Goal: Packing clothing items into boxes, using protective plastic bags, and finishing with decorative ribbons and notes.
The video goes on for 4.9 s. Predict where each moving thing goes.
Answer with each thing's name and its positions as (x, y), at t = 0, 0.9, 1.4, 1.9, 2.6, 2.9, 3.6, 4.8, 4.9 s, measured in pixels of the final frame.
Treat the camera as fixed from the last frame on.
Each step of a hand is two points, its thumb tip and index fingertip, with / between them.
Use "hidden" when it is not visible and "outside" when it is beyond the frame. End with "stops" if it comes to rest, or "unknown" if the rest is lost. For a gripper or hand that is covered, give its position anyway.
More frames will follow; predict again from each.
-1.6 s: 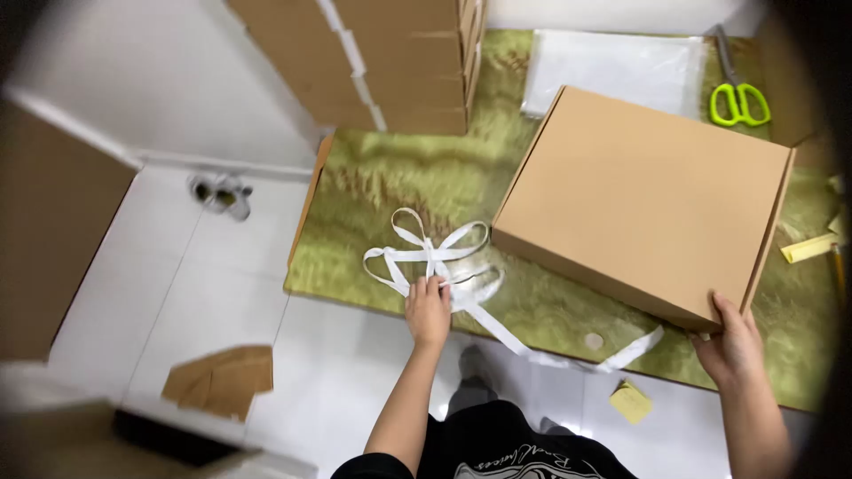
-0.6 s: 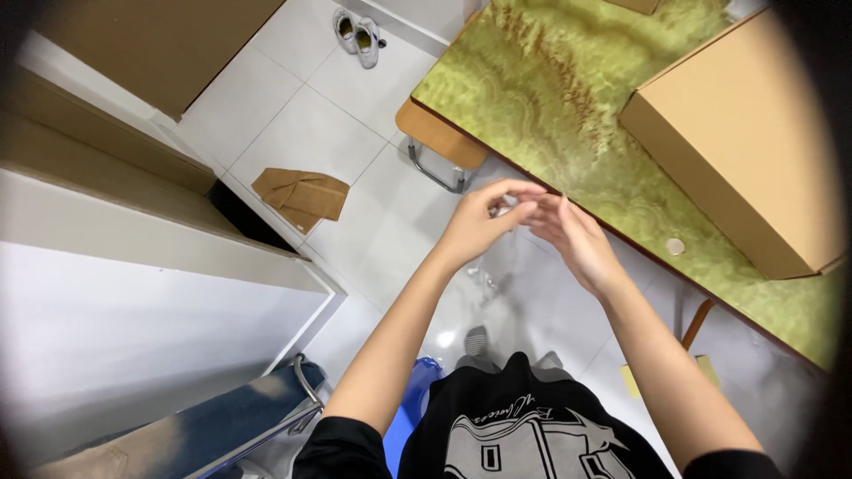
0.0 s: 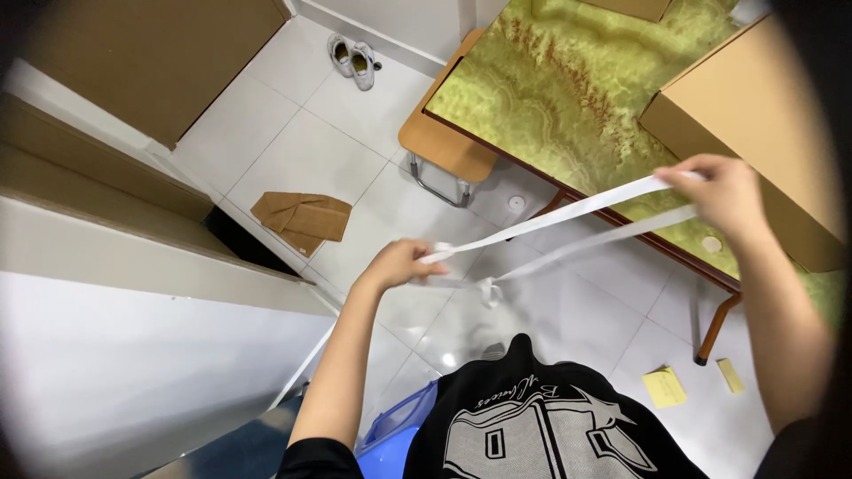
white ribbon: (546, 222) (519, 218) (533, 249) (568, 222) (596, 191) (573, 207) (545, 229) (549, 192) (529, 206)
left hand: (448, 272)/(426, 270) (475, 220)/(467, 229) (430, 159)/(464, 201) (471, 250)/(460, 198) (511, 221)/(509, 240) (543, 218)/(551, 219) (565, 211)/(556, 224) (549, 183)/(577, 195) (543, 153)/(576, 158)
right hand: (654, 173)/(665, 184) (642, 179)/(645, 192) (658, 172)/(659, 187) (597, 176)/(594, 189) (696, 144)/(699, 162) (614, 179)/(595, 187) (584, 180)/(545, 234) (574, 171)/(555, 200) (543, 190)/(517, 223)

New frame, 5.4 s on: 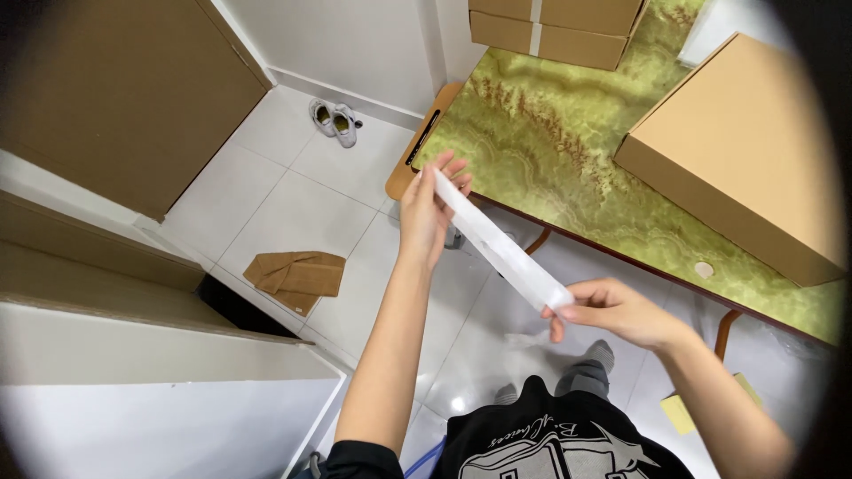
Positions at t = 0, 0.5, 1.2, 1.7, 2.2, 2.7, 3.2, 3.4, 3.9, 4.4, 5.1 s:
white ribbon: (506, 250) (600, 233) (633, 237) (772, 281) outside outside outside outside outside outside outside
brown cardboard mailer box: (739, 160) (739, 160) (739, 160) (739, 160) (739, 160) (739, 160) (739, 160) (739, 160) (739, 160) (739, 160) (775, 158)
left hand: (429, 166)/(451, 154) (516, 231)/(562, 233) (599, 246)/(620, 254) outside outside outside outside outside outside outside (714, 298)/(706, 294)
right hand: (556, 316)/(539, 318) (608, 225)/(563, 201) (699, 225)/(671, 216) (709, 311)/(685, 301) outside/(819, 345) outside outside outside outside outside (840, 256)/outside

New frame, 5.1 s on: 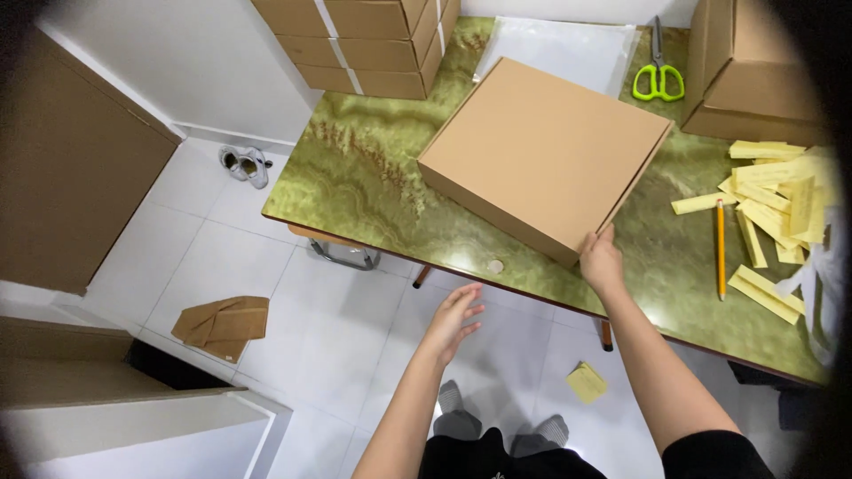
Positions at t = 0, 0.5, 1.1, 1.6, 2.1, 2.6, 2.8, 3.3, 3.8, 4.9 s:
brown cardboard mailer box: (543, 157) (476, 199) (411, 199) (407, 210) (399, 220) (403, 184) (399, 169) (395, 165) (401, 169) (401, 169)
clear plastic zip bag: hidden hidden hidden hidden hidden (417, 221) (417, 221) (417, 221) (410, 218) (393, 171)
dark gray printed T-shirt: hidden hidden hidden hidden hidden (408, 196) (408, 196) (408, 196) (410, 198) (385, 160)
left hand: (473, 290)/(480, 286) (415, 267)/(412, 287) (351, 272)/(354, 283) (348, 283)/(357, 294) (339, 289)/(342, 287) (270, 119)/(271, 105) (272, 37)/(277, 28) (364, 227)/(339, 206) (344, 252)/(335, 208) (288, 160)/(276, 138)
right hand: (590, 234)/(609, 225) (549, 264)/(561, 250) (495, 234)/(498, 220) (495, 236)/(498, 227) (486, 249)/(485, 238) (510, 242)/(514, 226) (508, 241)/(511, 223) (499, 230)/(486, 215) (469, 262)/(457, 204) (467, 126)/(467, 106)

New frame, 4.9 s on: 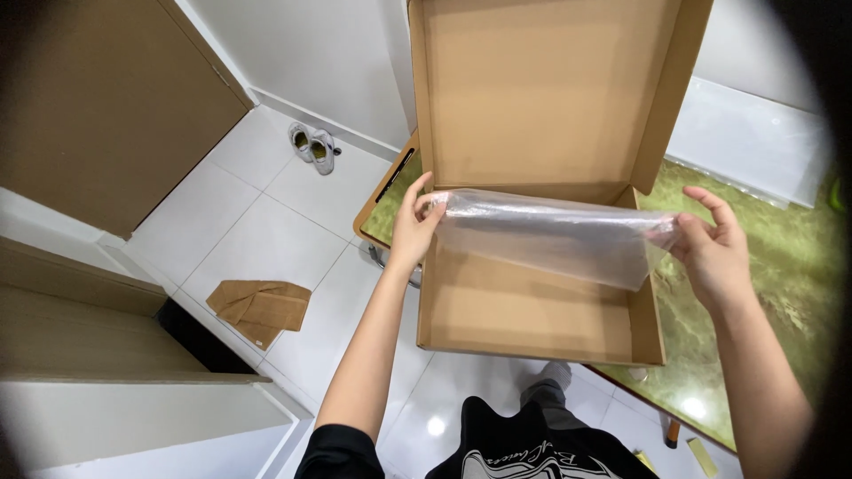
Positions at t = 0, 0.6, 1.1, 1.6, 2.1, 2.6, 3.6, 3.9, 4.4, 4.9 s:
clear plastic zip bag: (549, 237) (540, 365) (593, 376) (596, 370) (594, 373) (587, 373) (599, 388) (591, 388) (593, 367) (599, 377)
dark gray printed T-shirt: (546, 224) (531, 272) stops
left hand: (443, 204)/(430, 173) (428, 361)/(431, 357) (498, 442)/(496, 463) (566, 461)/outside outside outside outside/(628, 442) (615, 467)/(613, 464) (638, 453)/(633, 463) (509, 308)/(520, 313)
right hand: (681, 218)/(685, 193) (689, 392)/(678, 353) (763, 418)/(732, 400) outside outside (718, 437)/(705, 451) (727, 447)/outside (712, 448)/(707, 462) (609, 415)/(613, 424) (566, 297)/(562, 293)

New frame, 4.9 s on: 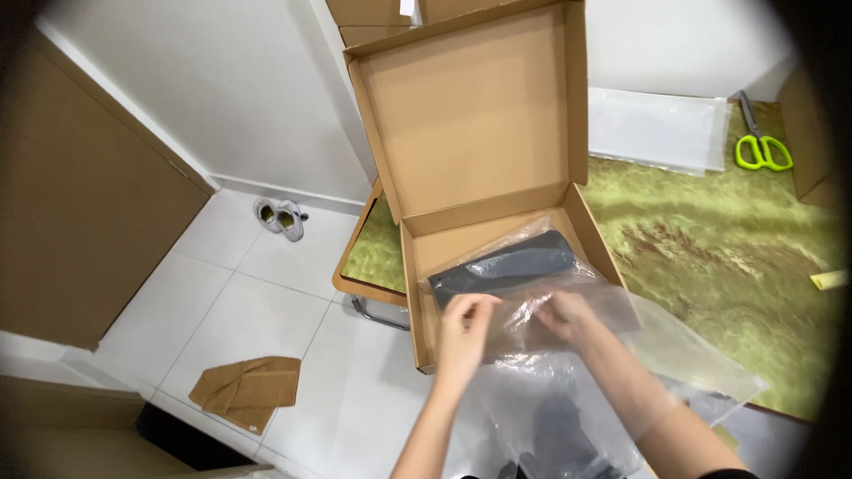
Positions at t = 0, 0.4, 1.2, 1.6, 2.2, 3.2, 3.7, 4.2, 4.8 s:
clear plastic zip bag: (586, 353) (561, 341) (598, 290) (565, 300) (498, 298) (531, 292) (531, 292) hidden hidden
dark gray printed T-shirt: (503, 270) (501, 262) (522, 227) (526, 246) (665, 311) outside hidden hidden hidden
left hand: (488, 301)/(499, 304) (443, 307)/(452, 303) (449, 269)/(453, 279) (394, 254)/(398, 243) (329, 279)/(331, 268) (718, 370)/(730, 360) outside outside outside
right hand: (543, 293)/(538, 290) (502, 259)/(504, 275) (527, 230)/(527, 237) (534, 238)/(535, 244) (659, 313)/(640, 300) outside outside outside outside

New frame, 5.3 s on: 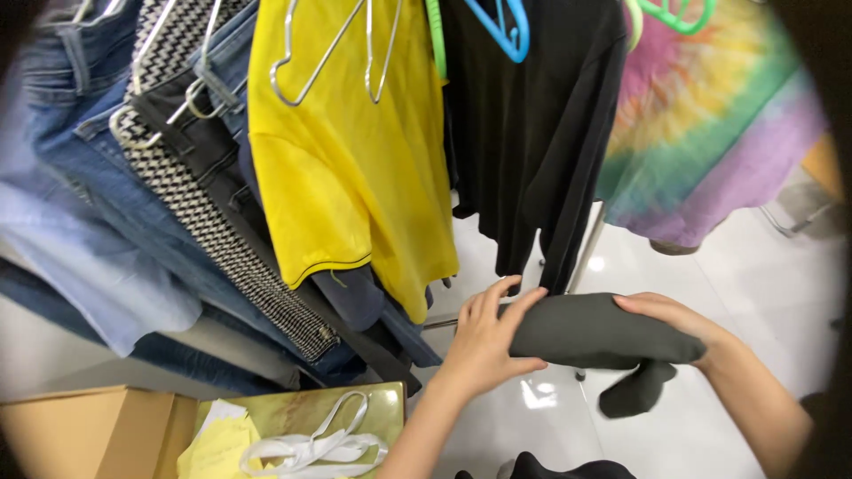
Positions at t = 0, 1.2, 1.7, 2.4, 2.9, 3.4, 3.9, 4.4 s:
dark gray printed T-shirt: (606, 335) (592, 350) (596, 336) (612, 348) (601, 347) (593, 344) (628, 315) (634, 277)
left hand: (543, 365)/(542, 290) (539, 339)/(530, 275) (563, 287)/(560, 315) (597, 335)/(591, 282) (576, 295)/(589, 315) (599, 351)/(574, 300) (554, 243)/(561, 242) (664, 165)/(670, 159)
right hand: (614, 298)/(605, 324) (605, 300)/(588, 331) (731, 285)/(689, 252) (637, 272)/(620, 259) (640, 322)/(641, 236) (631, 257)/(617, 273) (652, 236)/(652, 237) (755, 247)/(735, 227)

